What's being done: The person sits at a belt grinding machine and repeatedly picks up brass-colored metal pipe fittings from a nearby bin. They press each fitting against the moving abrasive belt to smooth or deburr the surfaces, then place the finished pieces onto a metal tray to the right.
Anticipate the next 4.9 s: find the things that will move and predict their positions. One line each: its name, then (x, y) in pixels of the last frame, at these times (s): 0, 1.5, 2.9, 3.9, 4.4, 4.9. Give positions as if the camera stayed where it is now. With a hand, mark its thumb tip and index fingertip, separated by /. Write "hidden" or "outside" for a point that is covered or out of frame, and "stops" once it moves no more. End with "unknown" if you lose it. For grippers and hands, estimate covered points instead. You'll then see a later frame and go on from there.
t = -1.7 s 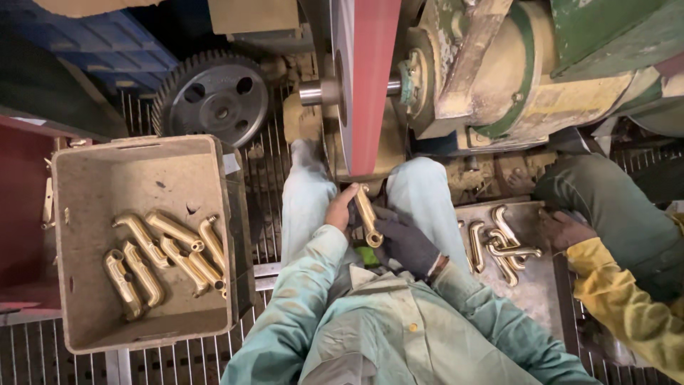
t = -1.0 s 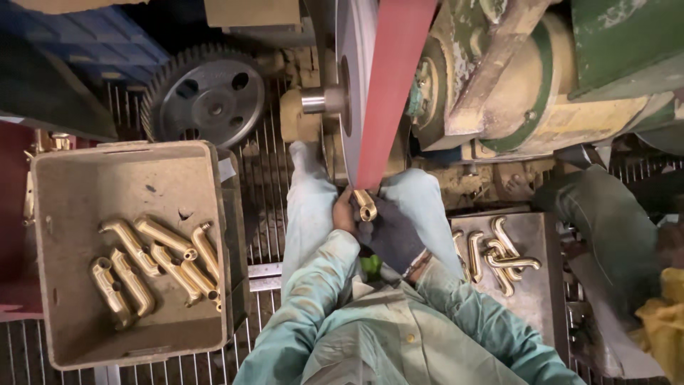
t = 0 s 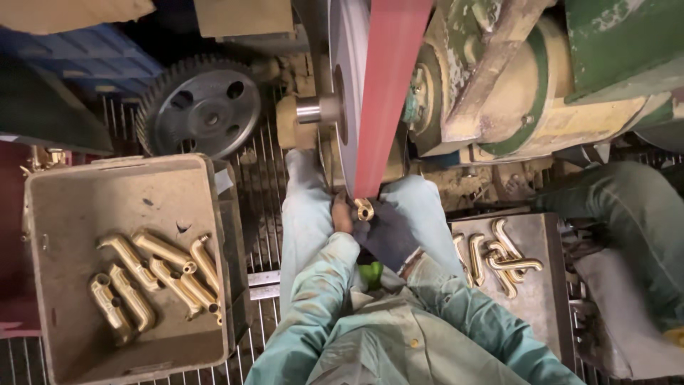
left hand: (342, 185)/(354, 186) (343, 177)/(357, 185) (349, 197)/(353, 196) (346, 174)/(358, 179) (344, 180)/(357, 181) (346, 173)/(358, 177)
right hand: (377, 203)/(360, 202) (372, 193)/(358, 193) (370, 237)/(355, 232) (366, 193)/(357, 194) (371, 209)/(358, 206) (367, 188)/(362, 190)

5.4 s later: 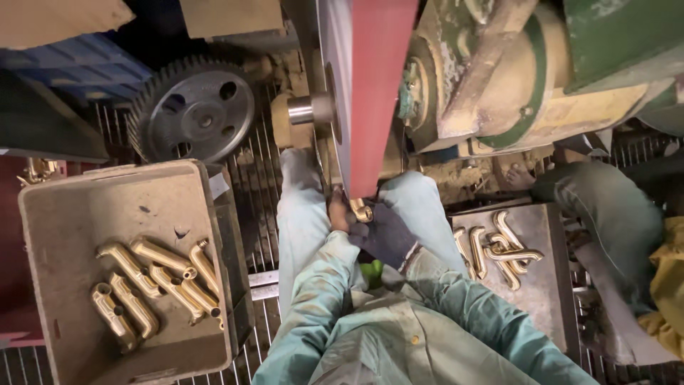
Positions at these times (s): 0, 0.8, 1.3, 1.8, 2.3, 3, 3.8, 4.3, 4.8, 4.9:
curved brass pipe fitting: (360, 210) (358, 218) (358, 215) (357, 212) (358, 213) (366, 254) (371, 251) (369, 253) (367, 239) (368, 231)
small dark pad: hidden hidden hidden hidden hidden (347, 250) (298, 251) (296, 269) (345, 249) (347, 244)
left hand: (337, 180)/(352, 176) (331, 188)/(346, 184) (336, 180)/(344, 177) (332, 182)/(337, 181) (337, 185)/(331, 179) (330, 229)/(343, 219) (304, 246)/(300, 234) (307, 269)/(299, 248) (345, 227)/(355, 222) (347, 226)/(356, 221)
right hand: (368, 207)/(357, 205) (366, 218)/(357, 214) (364, 208)/(357, 208) (357, 212)/(355, 215) (353, 237)/(354, 233) (378, 284)/(374, 278) (380, 291)/(377, 271) (377, 290)/(376, 266) (375, 270)/(380, 250) (375, 256)/(383, 240)

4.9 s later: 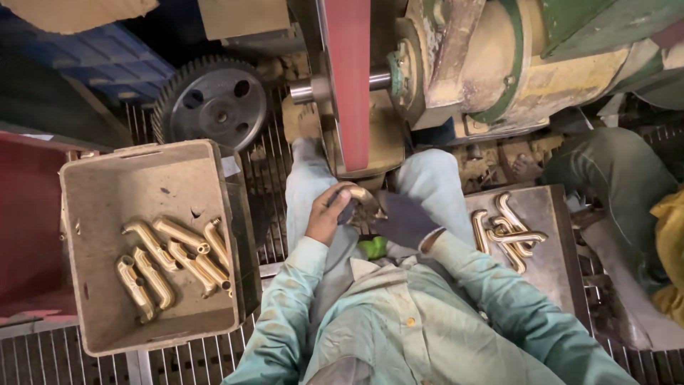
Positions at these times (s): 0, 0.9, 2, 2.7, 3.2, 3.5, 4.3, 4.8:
curved brass pipe fitting: (366, 199) (365, 194) (360, 184) (366, 193) (368, 186) (367, 185) (368, 183) (375, 182)
small dark pad: (346, 211) (353, 198) (347, 198) (352, 196) (353, 192) (353, 191) (353, 193) (357, 196)
left hand: (346, 193)/(355, 190) (343, 180)/(350, 182) (337, 182)/(344, 180) (341, 175)/(348, 175) (339, 176)/(348, 174) (338, 176)/(346, 171) (339, 177)/(346, 172) (342, 183)/(345, 176)
right hand: (372, 222)/(380, 208) (361, 222)/(364, 226) (371, 201)/(376, 184) (366, 214)/(369, 213) (369, 199)/(373, 196) (369, 199)/(372, 191) (379, 193)/(383, 186) (373, 193)/(371, 194)

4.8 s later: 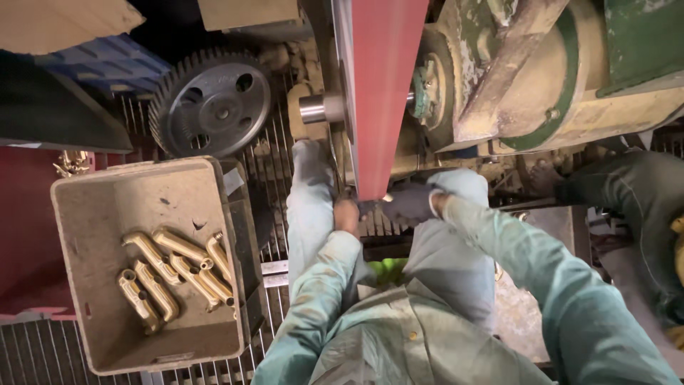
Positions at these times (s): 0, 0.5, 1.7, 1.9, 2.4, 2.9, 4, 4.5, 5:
curved brass pipe fitting: (385, 198) (377, 198) (391, 232) (384, 231) (370, 216) (364, 206) (352, 192) (356, 195) (363, 209)
small dark pad: (364, 207) (360, 210) (349, 242) (338, 234) (330, 225) (332, 218) (332, 213) (334, 215) (336, 222)
left hand: (349, 193)/(352, 186) (345, 192)/(358, 191) (340, 213)/(353, 213) (325, 214)/(343, 216) (320, 204)/(336, 207) (318, 194)/(333, 196) (322, 190)/(331, 191) (323, 190)/(334, 203) (321, 196)/(334, 191)
right hand: (383, 216)/(381, 215) (386, 200)/(389, 189) (410, 256)/(413, 232) (403, 253)/(406, 227) (394, 231)/(398, 206) (384, 215)/(393, 202) (388, 196)/(379, 188) (384, 199)/(381, 181) (393, 216)/(392, 197)

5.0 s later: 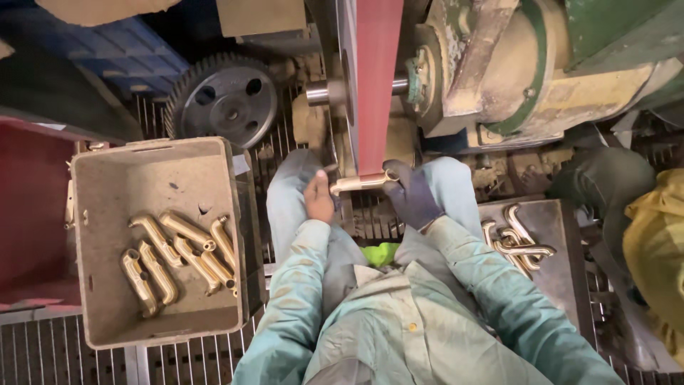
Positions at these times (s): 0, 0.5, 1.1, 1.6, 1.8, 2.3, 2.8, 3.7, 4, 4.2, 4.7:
curved brass pipe fitting: (361, 183) (361, 182) (355, 173) (361, 183) (364, 198) (354, 198) (346, 175) (353, 202) (352, 211) (356, 217) (369, 215)
small dark pad: (336, 200) (333, 198) (331, 196) (341, 203) (336, 207) (339, 194) (339, 194) (339, 195) (331, 203) (331, 208) (331, 217)
left hand: (321, 174)/(334, 171) (316, 174)/(331, 177) (319, 176)/(327, 177) (329, 177)/(335, 187) (330, 184)/(337, 182) (330, 171)/(339, 169) (333, 154)/(343, 154) (323, 168)/(341, 170) (305, 176)/(336, 175) (303, 181)/(337, 180) (304, 190)/(341, 190)
right hand: (389, 183)/(388, 167) (385, 188)/(385, 169) (384, 169)/(384, 163) (386, 168)/(384, 183) (391, 210)/(392, 203) (364, 220)/(366, 222) (352, 190)/(353, 201) (365, 236)/(373, 221) (377, 246)/(379, 216) (379, 246)/(385, 219) (396, 233)/(398, 209)

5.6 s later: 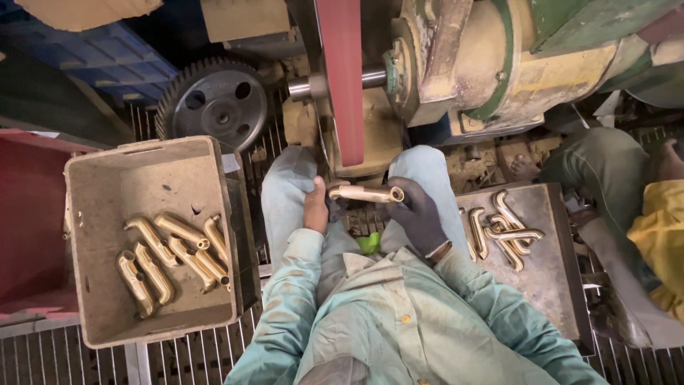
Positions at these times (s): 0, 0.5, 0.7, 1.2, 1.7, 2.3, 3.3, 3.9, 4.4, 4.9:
curved brass pipe fitting: (366, 194) (367, 196) (373, 199) (485, 181) (530, 235) (560, 237) hidden hidden hidden hidden
small dark pad: (333, 205) (335, 207) (339, 207) (344, 206) (352, 208) (351, 197) (347, 198) (352, 188) (348, 192) (290, 205)
left hand: (317, 178)/(344, 185) (321, 180)/(347, 187) (330, 183)/(342, 191) (345, 187)/(346, 190) (356, 190)/(358, 191) (363, 210)/(363, 192) (360, 203)/(359, 192) (366, 193)/(362, 182) (358, 196)/(360, 183) (300, 200)/(293, 190)
right hand: (390, 207)/(390, 187) (391, 207)/(390, 187) (392, 208)/(391, 194) (488, 199)/(493, 190) (502, 237)/(515, 231) (422, 190)/(416, 176) (376, 217)/(372, 207) (382, 212)/(378, 200) (379, 214)/(376, 203) (362, 228)/(361, 218)

